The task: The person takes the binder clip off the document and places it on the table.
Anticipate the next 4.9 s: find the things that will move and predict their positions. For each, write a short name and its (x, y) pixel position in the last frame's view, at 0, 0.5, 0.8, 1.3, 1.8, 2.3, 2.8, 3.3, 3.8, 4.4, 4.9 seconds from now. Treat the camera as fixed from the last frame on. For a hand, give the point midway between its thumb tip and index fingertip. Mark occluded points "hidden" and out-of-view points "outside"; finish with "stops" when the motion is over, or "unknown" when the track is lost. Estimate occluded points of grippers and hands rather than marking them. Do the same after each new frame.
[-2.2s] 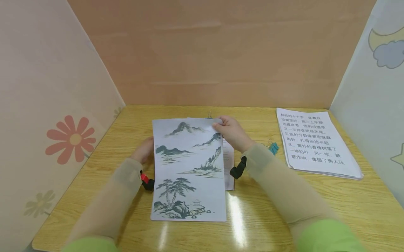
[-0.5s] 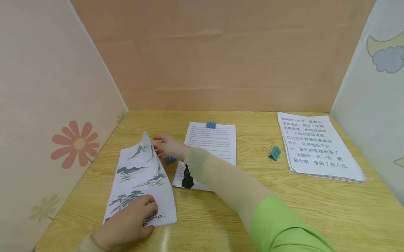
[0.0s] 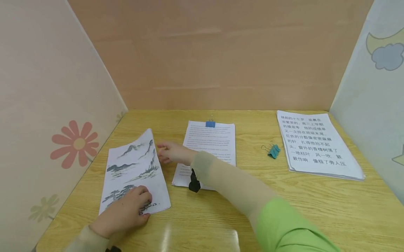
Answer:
landscape painting paper stack: (134, 173) (133, 166) (133, 159) (134, 146) (134, 140) (138, 137) stops
left hand: (152, 213) (148, 202) (147, 191) (147, 175) (146, 163) (150, 159) (151, 157) (163, 159) (190, 180) (200, 189) (199, 192)
right hand: (159, 150) (181, 161) (197, 171) (222, 186) (229, 191) (231, 191) (234, 183) (240, 144) (238, 125) (237, 123) (234, 125)

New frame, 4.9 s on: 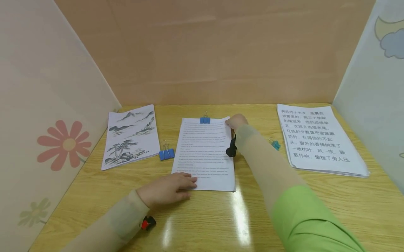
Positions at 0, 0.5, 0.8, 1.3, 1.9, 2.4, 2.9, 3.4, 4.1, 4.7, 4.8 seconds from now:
small-print text document: (204, 153) (205, 153) (208, 152) (210, 159) (212, 168) (216, 177) (220, 179) stops
blue binder clip: (205, 120) (207, 120) (208, 118) (207, 119) (206, 123) (211, 128) (212, 128) (217, 125) (220, 126) (218, 118) (216, 118)
left hand: (195, 194) (197, 193) (200, 181) (198, 150) (204, 125) (215, 114) (219, 113) (225, 111) (227, 112) (223, 105) (221, 104)
right hand: (232, 121) (230, 117) (231, 114) (233, 115) (236, 119) (240, 124) (244, 124) (249, 122) (251, 124) stops

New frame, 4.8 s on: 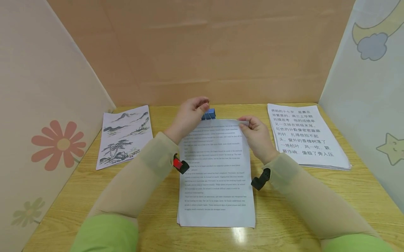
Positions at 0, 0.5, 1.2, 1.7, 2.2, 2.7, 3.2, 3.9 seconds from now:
small-print text document: (215, 170) (217, 168) (219, 160) (219, 152) (219, 147) (218, 149) (218, 152) (218, 154)
blue binder clip: (209, 114) (204, 121) (192, 136) (186, 147) (182, 152) (181, 153) (182, 156) (182, 158)
left hand: (213, 102) (208, 109) (193, 127) (188, 137) (184, 143) (186, 149) stops
right hand: (242, 122) (244, 121) (245, 116) (246, 110) (244, 108) (241, 111) (239, 114) (240, 116)

